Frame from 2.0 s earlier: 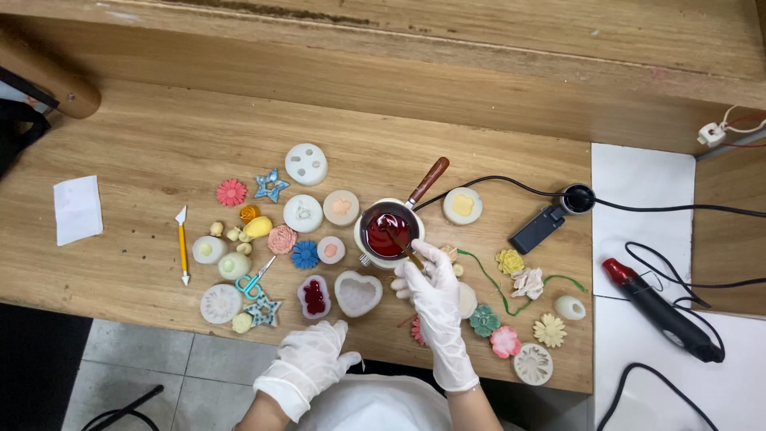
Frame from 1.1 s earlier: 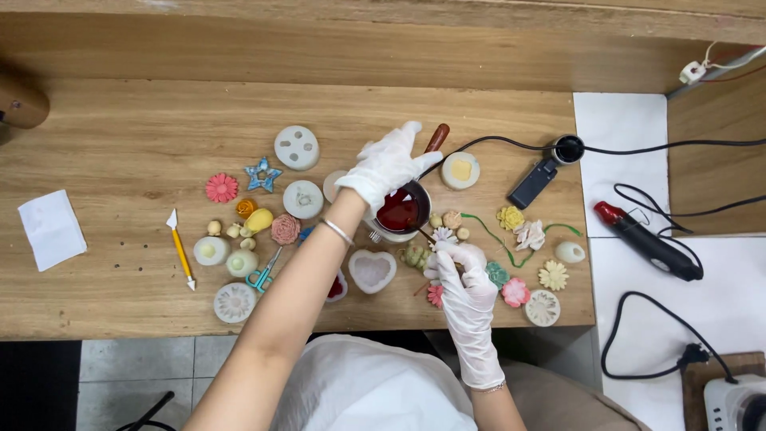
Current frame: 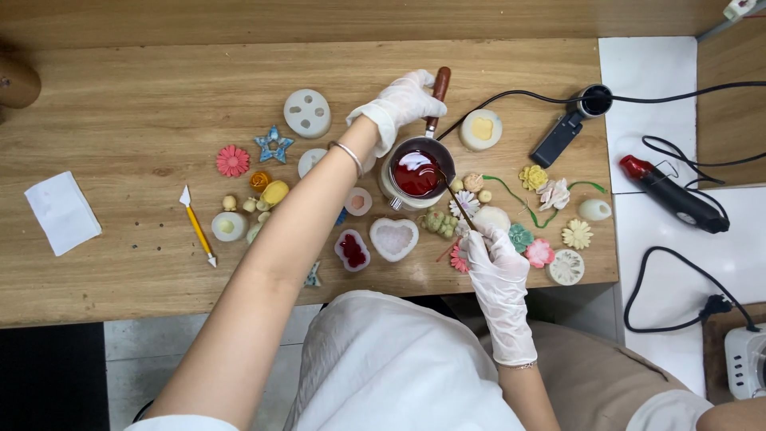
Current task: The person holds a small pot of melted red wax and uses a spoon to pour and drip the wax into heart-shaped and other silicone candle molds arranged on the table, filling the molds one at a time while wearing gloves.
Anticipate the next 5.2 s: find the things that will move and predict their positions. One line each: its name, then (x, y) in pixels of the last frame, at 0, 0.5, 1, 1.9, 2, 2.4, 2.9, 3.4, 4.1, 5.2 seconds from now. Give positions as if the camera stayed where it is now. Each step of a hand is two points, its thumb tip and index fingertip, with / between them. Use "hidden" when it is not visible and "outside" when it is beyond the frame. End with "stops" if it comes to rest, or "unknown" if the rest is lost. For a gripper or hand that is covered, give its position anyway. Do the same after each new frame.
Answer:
long thin gold spoon: (460, 205) (461, 195) (457, 199) (451, 201) (456, 196) (453, 201) (455, 203) (444, 204) (461, 197) (446, 219)
left hand: (443, 114)/(435, 87) (389, 115)/(385, 102) (369, 129)/(367, 113) (387, 150)/(379, 124) (389, 152)/(380, 125) (390, 156)/(378, 131) stops
right hand: (471, 236)/(472, 225) (474, 227)/(474, 216) (473, 227)/(475, 219) (462, 228)/(467, 220) (463, 226)/(469, 220) (459, 228)/(465, 222) (461, 228)/(467, 221) (448, 228)/(454, 232) (468, 222)/(472, 220) (460, 230)/(453, 232)

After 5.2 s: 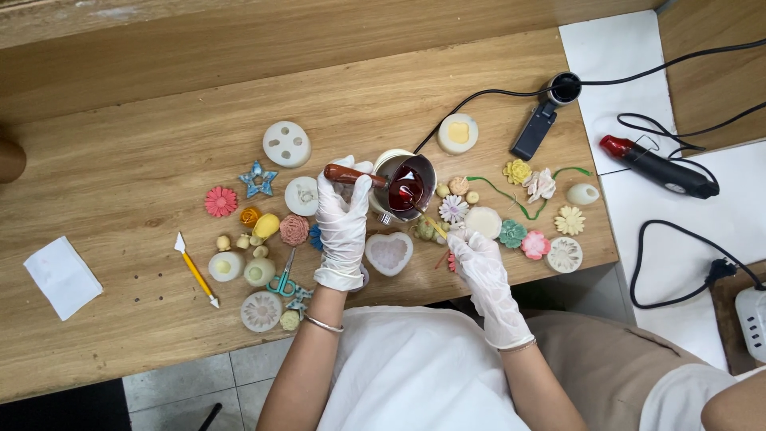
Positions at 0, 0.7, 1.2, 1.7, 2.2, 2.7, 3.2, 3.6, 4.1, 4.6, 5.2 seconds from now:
long thin gold spoon: (436, 229) (429, 215) (433, 222) (423, 261) (427, 260) (437, 214) (430, 215) (428, 212) (436, 218) (423, 254) (419, 261)
left hand: (367, 180)/(350, 160) (366, 180)/(352, 161) (355, 174)/(341, 155) (355, 170)/(339, 150) (354, 170)/(338, 149) (354, 172)/(338, 150) (358, 174)/(343, 153) (359, 175)/(345, 154) (353, 173)/(339, 153) stops
right hand: (451, 237)/(445, 241) (450, 234)/(444, 239) (461, 246)/(452, 251) (451, 279)/(448, 280) (457, 285)/(455, 271) (465, 236)/(460, 242) (457, 229)/(452, 235) (456, 226)/(451, 236) (467, 237)/(457, 245) (454, 269)/(449, 275) (446, 284)/(444, 270)

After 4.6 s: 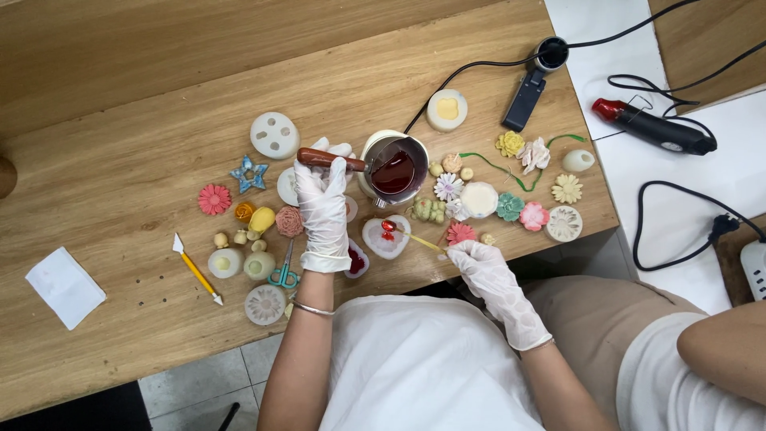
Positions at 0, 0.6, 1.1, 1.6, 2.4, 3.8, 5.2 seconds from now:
long thin gold spoon: (419, 239) (415, 247) (430, 196) (420, 199) (425, 205) (424, 248) (425, 202)
right hand: (451, 252)/(447, 259) (444, 268)/(440, 255) (463, 217)/(458, 223) (448, 211)/(442, 220) (461, 224)/(453, 231) (459, 268)/(461, 259) (457, 221)/(444, 233)

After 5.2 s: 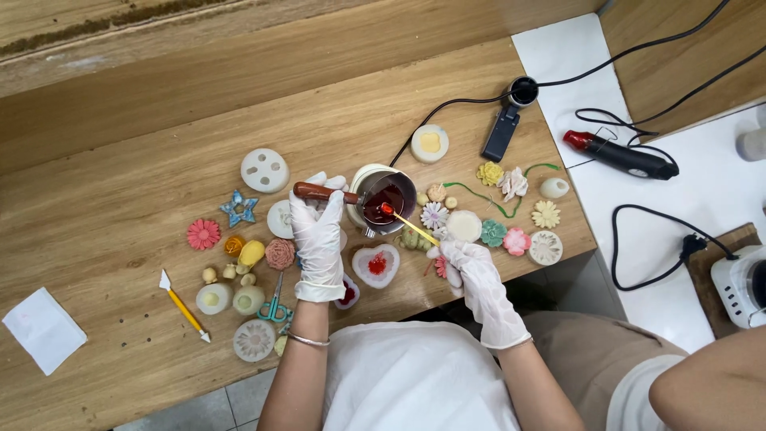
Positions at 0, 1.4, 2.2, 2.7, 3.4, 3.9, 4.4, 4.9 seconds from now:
small metal pot with wooden handle: (387, 200) (388, 199) (389, 191) (390, 191) (389, 197) (394, 192) (400, 194) (403, 203)
long thin gold spoon: (414, 227) (410, 290) (416, 223) (416, 228) (420, 252) (414, 279) stops
right hand: (445, 245)/(433, 258) (433, 323)/(433, 308) (438, 247)/(436, 253) (439, 244)/(427, 253) (456, 280)/(442, 287) (433, 303)/(436, 300) (425, 318)/(430, 306) (429, 314)/(434, 303)

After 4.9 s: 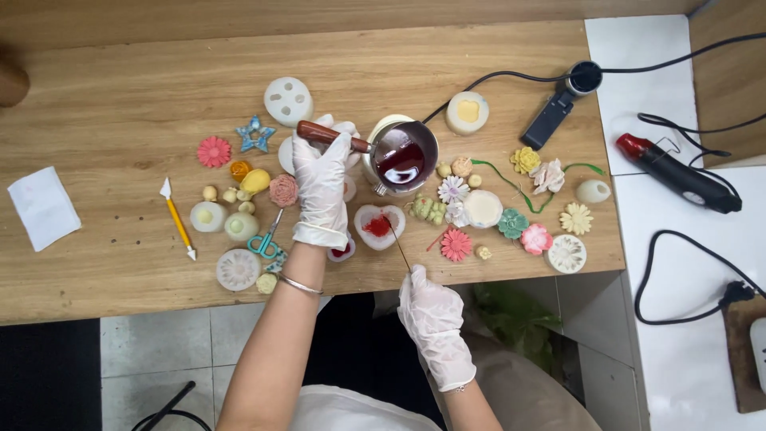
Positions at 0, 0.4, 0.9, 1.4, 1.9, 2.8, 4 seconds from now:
long thin gold spoon: (399, 244) (422, 237) (409, 203) (400, 192) (401, 202) (398, 245) (408, 193)
left hand: (345, 132)/(326, 117) (350, 125)/(332, 114) (348, 134)/(334, 114) (353, 129)/(341, 105) (360, 124)/(347, 101) (352, 120)/(338, 97) (352, 120)/(336, 97)
right hand: (408, 280)/(415, 271) (439, 275)/(434, 273) (426, 227)/(413, 235) (415, 220)/(397, 224) (417, 238)/(399, 239) (404, 284)/(411, 276) (430, 224)/(410, 227)

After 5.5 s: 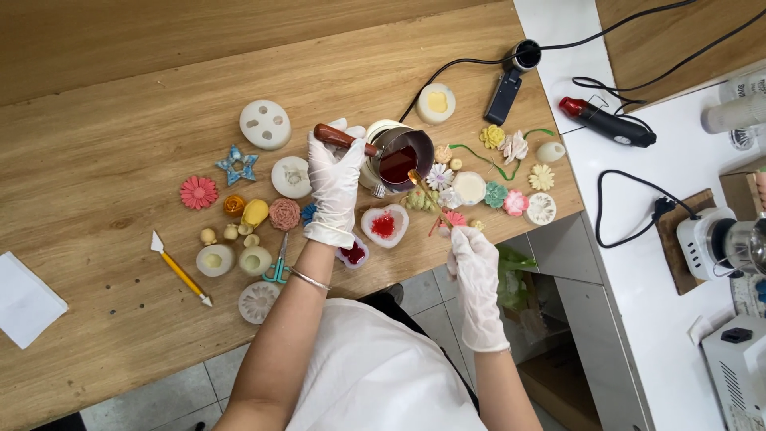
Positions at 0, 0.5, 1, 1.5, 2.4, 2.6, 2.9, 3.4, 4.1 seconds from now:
long thin gold spoon: (434, 204) (418, 195) (420, 233) (411, 242) (421, 195) (421, 192) (431, 201) (421, 236) (439, 195)
right hand: (457, 229)/(442, 234) (442, 214)/(427, 220) (447, 255)/(435, 260) (430, 271)/(431, 264) (443, 209)/(430, 217) (448, 207)/(433, 216) (465, 224)/(453, 234) (444, 256)/(444, 255) (470, 216)/(459, 221)

